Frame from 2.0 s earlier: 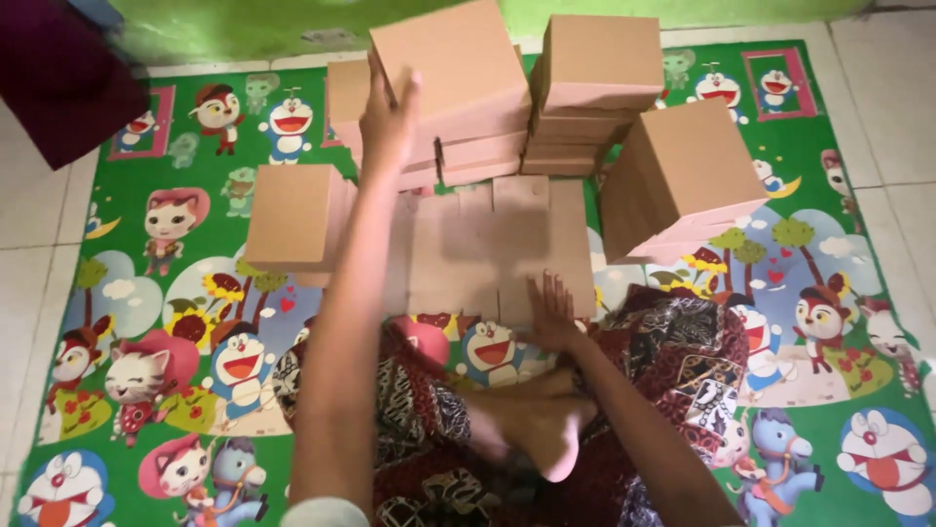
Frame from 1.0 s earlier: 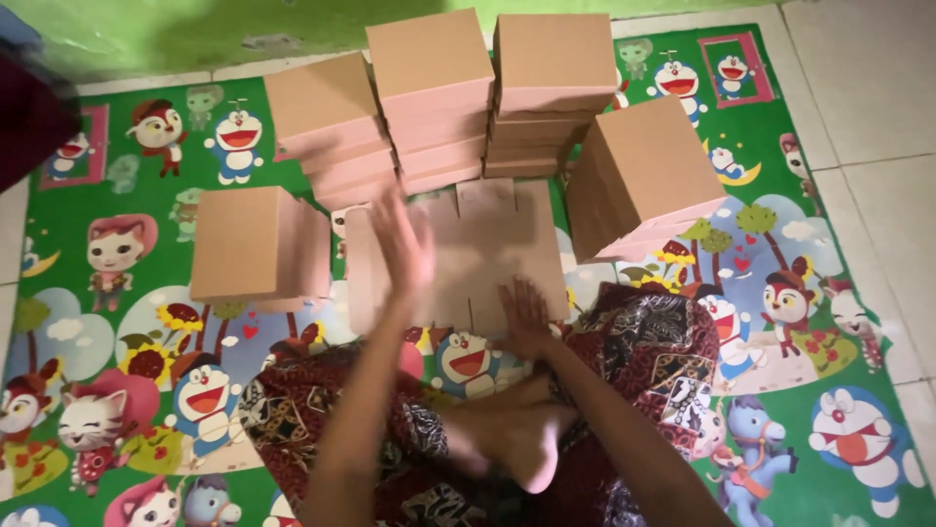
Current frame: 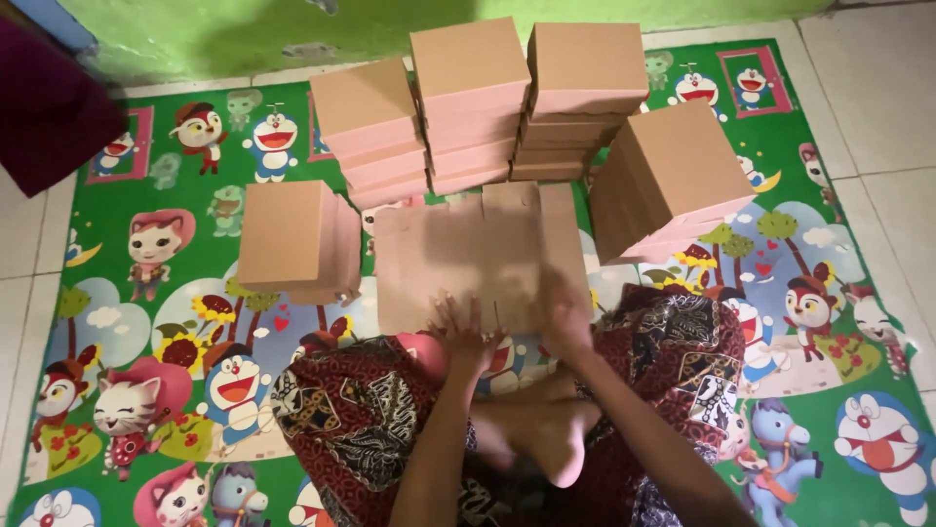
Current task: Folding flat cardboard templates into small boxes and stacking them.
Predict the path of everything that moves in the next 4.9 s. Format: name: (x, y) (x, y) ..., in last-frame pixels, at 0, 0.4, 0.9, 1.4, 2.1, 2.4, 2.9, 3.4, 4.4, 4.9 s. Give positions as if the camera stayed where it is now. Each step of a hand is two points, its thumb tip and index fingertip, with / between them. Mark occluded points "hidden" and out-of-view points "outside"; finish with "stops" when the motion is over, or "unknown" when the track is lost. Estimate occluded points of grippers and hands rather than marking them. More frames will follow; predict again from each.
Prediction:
brown cardboard box template: (471, 265) (465, 263) (463, 267) (460, 267) (459, 266) (460, 265) (464, 266) (441, 267) (449, 272) (446, 282)
left hand: (502, 328)/(474, 298) (502, 323)/(472, 294) (503, 330)/(470, 297) (498, 327)/(471, 299) (500, 327)/(468, 299) (503, 326)/(470, 299) (503, 325)/(473, 296) (483, 329)/(466, 294) (459, 302)/(451, 270) (461, 303)/(448, 273)
right hand: (542, 301)/(551, 279) (524, 275)/(514, 252) (524, 288)/(522, 246) (539, 332)/(530, 292) (556, 308)/(551, 297) (537, 316)/(542, 297) (526, 300)/(548, 266) (471, 301)/(477, 261) (497, 330)/(488, 312) (476, 246)/(472, 226)

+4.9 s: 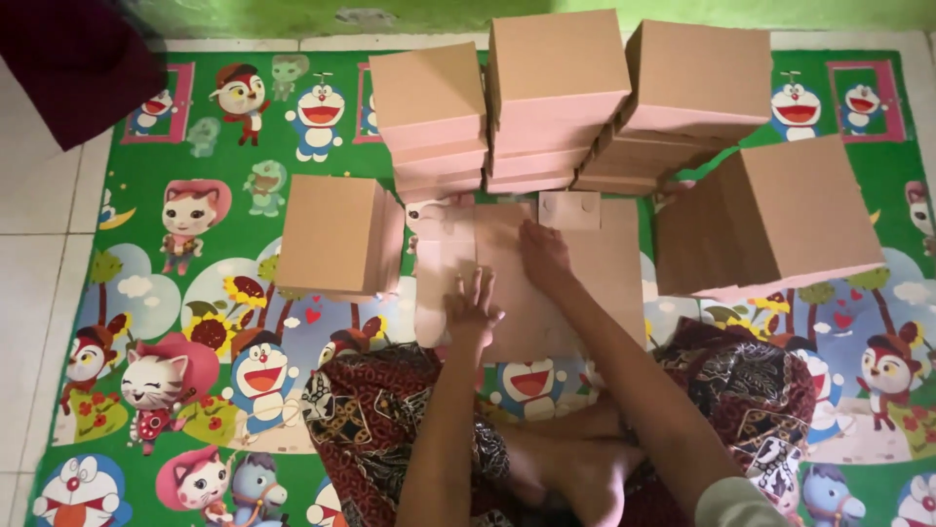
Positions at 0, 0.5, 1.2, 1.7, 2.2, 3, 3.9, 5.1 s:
brown cardboard box template: (486, 281) (493, 265) (493, 278) (510, 283) (510, 285) (513, 282) (514, 284) (545, 272)
left hand: (500, 307)/(489, 273) (499, 298)/(493, 258) (461, 313)/(426, 290) (461, 326)/(450, 294) (454, 320)/(439, 284) (452, 293)/(450, 262) (448, 319)/(427, 303) (546, 266)/(541, 231)
right hand: (523, 248)/(522, 225) (517, 331)/(507, 301) (482, 316)/(489, 267) (569, 304)/(579, 287) (578, 341)/(568, 280) (581, 339)/(571, 274) (576, 338)/(571, 273) (590, 317)/(554, 278)

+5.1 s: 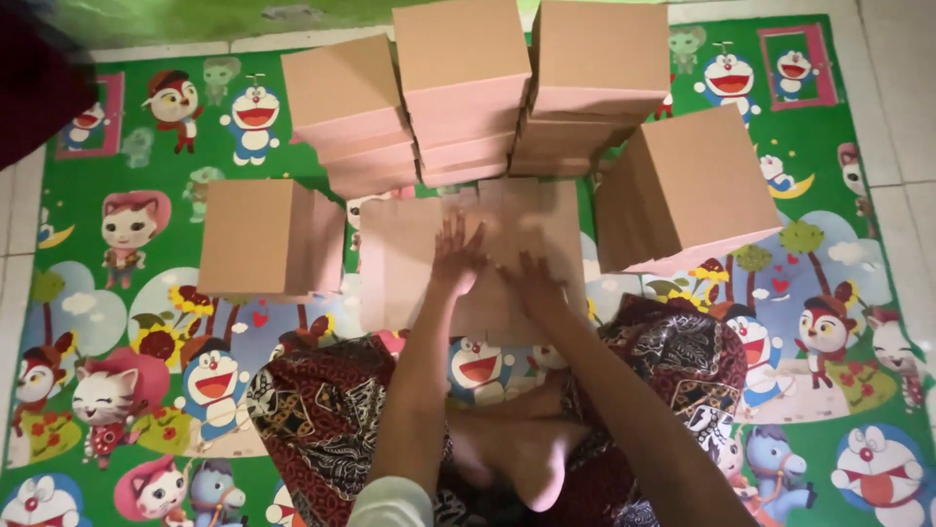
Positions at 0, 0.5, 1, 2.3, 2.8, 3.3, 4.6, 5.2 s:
brown cardboard box template: (490, 263) (470, 277) (451, 282) (458, 279) (457, 274) (465, 277) (460, 276) (455, 275)
left hand: (491, 258)/(483, 224) (479, 379)/(467, 334) (473, 350)/(447, 312) (439, 298)/(449, 309) (478, 312)/(462, 301) (474, 366)/(468, 324) (466, 366)/(462, 320) (366, 339)/(384, 307)
right hand: (536, 305)/(499, 269) (527, 307)/(493, 281) (511, 352)/(522, 309) (553, 325)/(548, 321) (512, 355)/(498, 326) (518, 356)/(510, 321) (493, 356)/(478, 323) (485, 344)/(480, 329)

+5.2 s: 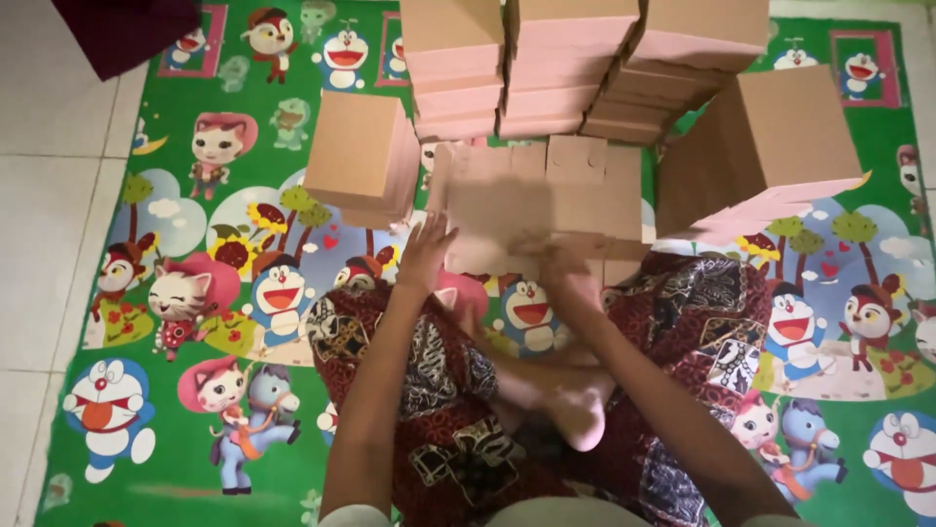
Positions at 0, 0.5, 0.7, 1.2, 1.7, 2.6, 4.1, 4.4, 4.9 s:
brown cardboard box template: (529, 205) (532, 202) (533, 202) (531, 201) (535, 198) (537, 200) (521, 233) (524, 236) (521, 226)
left hand: (438, 257)/(460, 227) (456, 267)/(455, 248) (449, 253)/(443, 255) (440, 255)/(433, 242) (438, 229)/(440, 241) (440, 233)/(443, 223) (557, 256)/(558, 241) (558, 263)/(559, 237) (584, 264)/(586, 225)
right hand: (548, 274)/(544, 260) (499, 274)/(501, 261) (507, 254)/(511, 250) (492, 255)/(497, 245) (461, 255)/(469, 251) (531, 253)/(525, 234) (611, 253)/(607, 242) (620, 263)/(605, 233) (608, 260)/(598, 229)

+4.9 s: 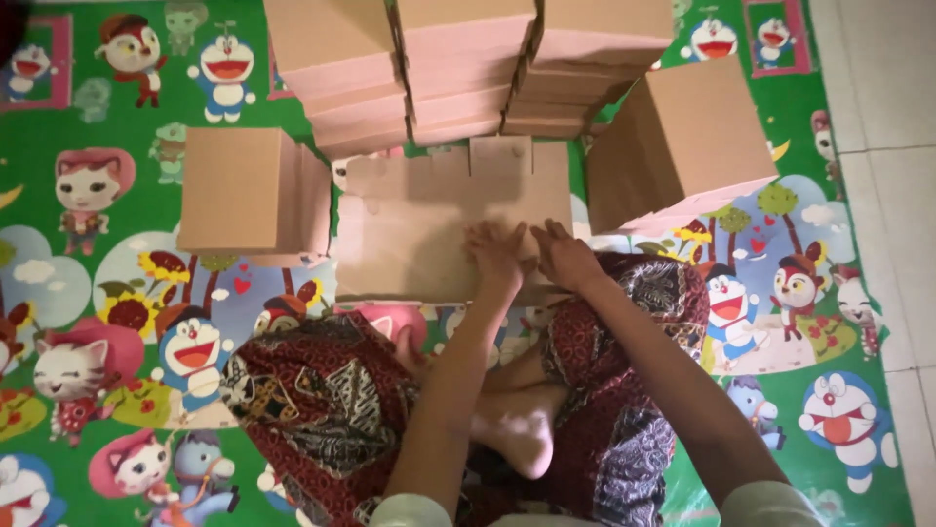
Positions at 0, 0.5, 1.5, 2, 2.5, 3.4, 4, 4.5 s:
brown cardboard box template: (453, 237) (459, 237) (473, 253) stops
left hand: (523, 269)/(521, 227) (495, 259)/(506, 236) (459, 247)/(448, 204) (452, 251)/(451, 237) (467, 275)/(468, 242) (440, 253)/(439, 237) (423, 279)/(415, 238) (407, 271)/(402, 237)
right hand: (545, 264)/(532, 232) (547, 267)/(537, 234) (540, 269)/(505, 226) (549, 276)/(504, 227) (548, 270)/(502, 227) (503, 237)/(511, 222) (517, 249)/(499, 222) (527, 247)/(499, 222)

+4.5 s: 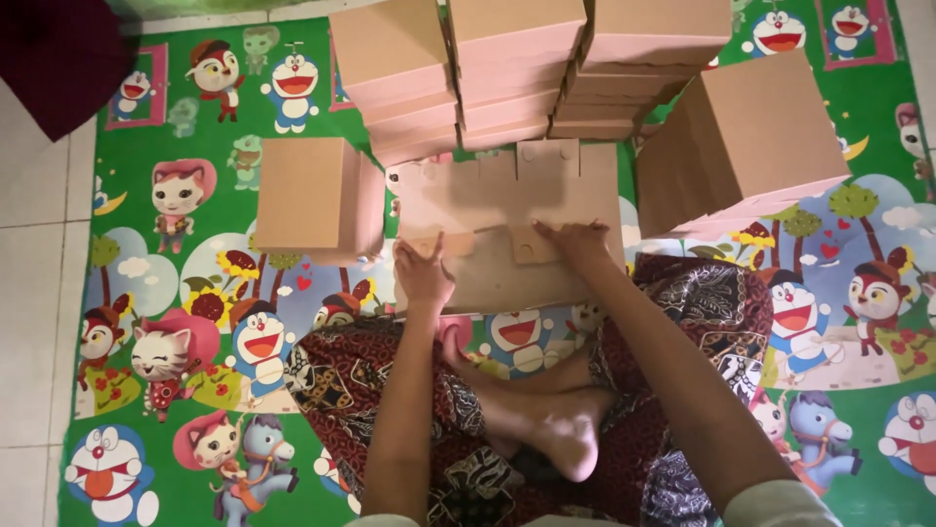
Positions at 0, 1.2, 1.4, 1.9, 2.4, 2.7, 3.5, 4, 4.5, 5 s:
brown cardboard box template: (507, 246) (516, 266) (500, 269) (510, 255) (493, 251) (460, 298) (478, 287) (483, 289) (511, 233) (485, 262)
left hand: (446, 269)/(442, 236) (617, 278)/(625, 258) (607, 286)/(607, 285) (597, 251)/(612, 233) (538, 314)/(523, 289) (519, 324)/(513, 319) (526, 326)/(518, 322) (533, 326)/(529, 318) (595, 310)/(601, 294) (505, 341)/(503, 346)
right hand: (564, 247)/(537, 223) (586, 292)/(583, 307) (587, 290)/(586, 303) (576, 299)/(575, 309) (542, 302)/(549, 298) (537, 318)/(542, 315) (535, 323)/(540, 313) (536, 338)/(542, 333) (565, 327)/(586, 301) (581, 297)/(589, 276)

